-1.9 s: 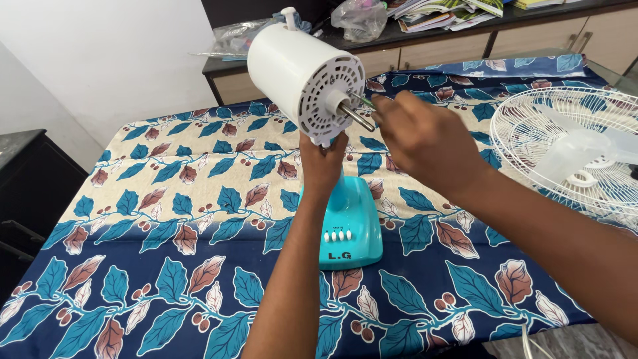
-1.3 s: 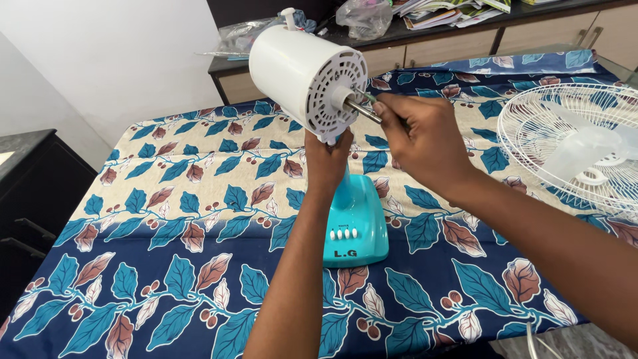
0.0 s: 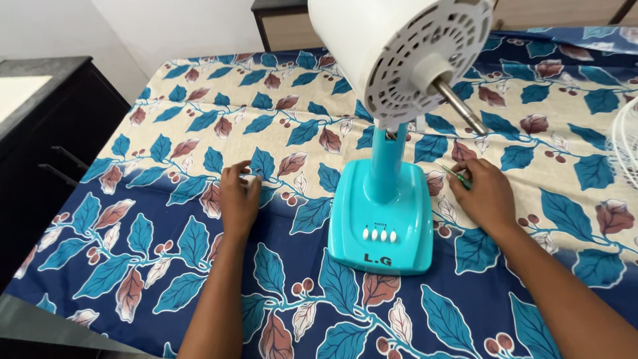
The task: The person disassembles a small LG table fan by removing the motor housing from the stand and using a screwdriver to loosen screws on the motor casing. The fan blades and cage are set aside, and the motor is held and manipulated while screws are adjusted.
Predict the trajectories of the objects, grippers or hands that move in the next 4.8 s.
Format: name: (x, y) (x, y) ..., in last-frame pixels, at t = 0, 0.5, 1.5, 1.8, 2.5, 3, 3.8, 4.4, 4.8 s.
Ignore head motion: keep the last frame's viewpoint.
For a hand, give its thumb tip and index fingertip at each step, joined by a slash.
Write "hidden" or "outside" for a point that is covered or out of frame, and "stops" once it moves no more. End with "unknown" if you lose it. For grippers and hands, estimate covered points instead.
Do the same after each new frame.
left hand: (258, 176)/(249, 160) (256, 184)/(247, 163) (257, 184)/(257, 181) (257, 185)/(257, 181) (261, 186)/(261, 180) (259, 183)/(255, 182) (359, 195)/(360, 162) (405, 209)/(426, 178) (371, 180)/(361, 169)
right hand: (451, 177)/(458, 170) (444, 183)/(448, 172) (445, 184)/(449, 174) (445, 184)/(449, 173) (444, 185)/(448, 174) (443, 186)/(448, 174) (429, 199)/(430, 184) (419, 202)/(415, 192) (470, 168)/(473, 159)

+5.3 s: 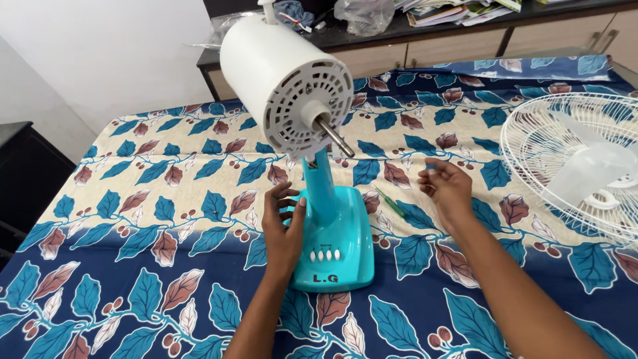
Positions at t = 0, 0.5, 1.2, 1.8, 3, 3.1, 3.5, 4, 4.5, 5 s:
turquoise table fan with white motor: (316, 174) (316, 174) (332, 154) (335, 163) (349, 164) (349, 163) (344, 161) (340, 155) (332, 154) (321, 154)
left hand: (303, 201)/(291, 185) (326, 205)/(300, 171) (353, 137)/(335, 139) (339, 135)/(333, 144) (282, 227)/(244, 162) (285, 222)/(251, 164) (284, 220)/(239, 168) (291, 219)/(244, 169) (288, 218)/(237, 163) (285, 209)/(239, 168)
right hand: (430, 173)/(424, 164) (394, 203)/(403, 199) (422, 180)/(433, 174) (418, 196)/(429, 183) (423, 179)/(430, 168) (426, 180)/(434, 167) (430, 178)/(438, 166) (421, 171)/(432, 165) (405, 180)/(419, 166) (441, 177)/(450, 162)

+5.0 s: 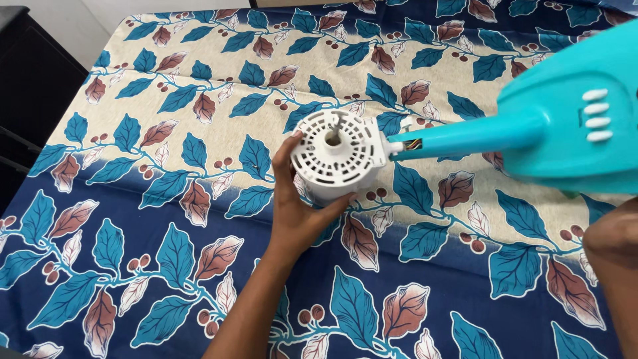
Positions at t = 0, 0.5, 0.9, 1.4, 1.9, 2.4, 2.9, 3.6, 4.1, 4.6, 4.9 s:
turquoise table fan with white motor: (443, 141) (441, 141) (443, 142) (445, 143) (447, 153) (447, 150) (449, 143) (446, 149) stops
small metal screw: hidden hidden (444, 216) hidden hidden hidden hidden (361, 164) (356, 170) stops
left hand: (352, 198)/(297, 135) (349, 199)/(295, 147) (353, 196)/(294, 149) (362, 196)/(299, 151) (358, 194)/(305, 162) stops
right hand: (575, 181)/(590, 158) (596, 193)/(599, 166) (464, 222)/(430, 208) (449, 208)/(439, 194) (468, 205)/(465, 189) (474, 210)/(479, 201) (410, 185)/(400, 169) (365, 167)/(363, 157) (360, 174)/(362, 166) (355, 174)/(362, 160) (358, 172)/(363, 159)

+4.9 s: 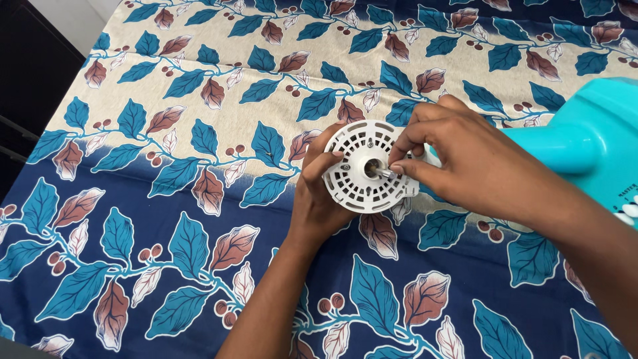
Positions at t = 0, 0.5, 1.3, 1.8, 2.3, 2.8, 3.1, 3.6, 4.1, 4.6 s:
turquoise table fan with white motor: (490, 149) (489, 147) (491, 146) (492, 141) (485, 145) (476, 132) (479, 135) (474, 135) (469, 136) (484, 140)
small metal screw: (390, 170) (392, 167) (396, 164) (393, 163) (391, 161) (376, 133) (375, 137) (371, 137) (370, 147) (376, 147)
left hand: (384, 189)/(337, 156) (386, 191)/(336, 152) (386, 192)/(335, 153) (386, 190)/(336, 152) (385, 187)/(334, 149) (376, 181)/(322, 122) (379, 185)/(323, 124) (374, 189)/(324, 127) (373, 191)/(321, 133) (378, 190)/(323, 137)
right hand: (393, 172)/(396, 158) (404, 160)/(402, 154) (402, 167)/(403, 156) (400, 179)/(397, 164) (438, 213)/(434, 184) (620, 238)/outside (589, 229)/(608, 204) (568, 202)/(587, 162) outside outside

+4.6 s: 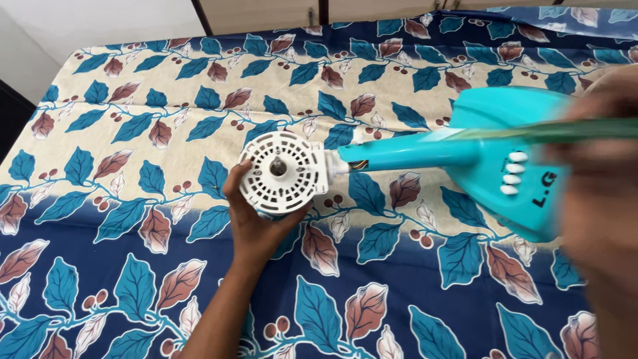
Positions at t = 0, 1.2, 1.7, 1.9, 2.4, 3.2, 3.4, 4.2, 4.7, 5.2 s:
turquoise table fan with white motor: (389, 154) (375, 147) (374, 147) (375, 146) (373, 145) (371, 146) (371, 145) (375, 146) (381, 146) (374, 149)
green screwdriver: (538, 132) (312, 128) (312, 129) (312, 129) (300, 137) (301, 136) (305, 133) (304, 141) (307, 138) (316, 140)
small metal screw: (300, 170) (291, 160) (292, 161) (291, 161) (285, 160) (288, 160) (285, 160) (291, 164) stops
right hand: (514, 123)/(542, 85) (321, 119)/(322, 101) (323, 121)/(319, 102) (323, 121)/(319, 102) (306, 138)/(305, 112) (303, 137)/(304, 112) (297, 129)/(309, 101) (311, 129)/(318, 114) (317, 134)/(322, 117) (309, 135)/(337, 123)

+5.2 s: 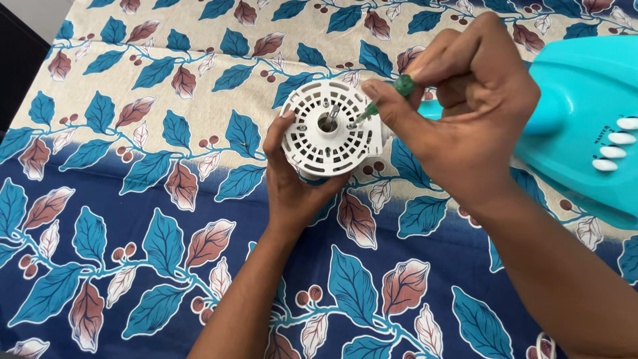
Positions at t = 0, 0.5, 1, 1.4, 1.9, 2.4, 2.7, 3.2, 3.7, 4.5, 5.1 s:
green screwdriver: (386, 98) (366, 89) (362, 95) (376, 76) (376, 77) (376, 76) (379, 74) (376, 77) (361, 73) (376, 73) (359, 92)
small metal screw: (352, 127) (350, 126) (349, 124) (349, 123) (348, 123) (349, 122) (350, 123) (349, 120) (348, 114) (354, 115) (349, 113)
right hand: (375, 91)/(421, 76) (382, 91)/(367, 55) (353, 105)/(362, 77) (377, 80)/(373, 39) (378, 77)/(373, 41) (378, 78)/(373, 40) (379, 71)/(376, 37) (372, 81)/(373, 53) (350, 79)/(366, 51) (383, 82)/(370, 66) (410, 92)/(378, 73)

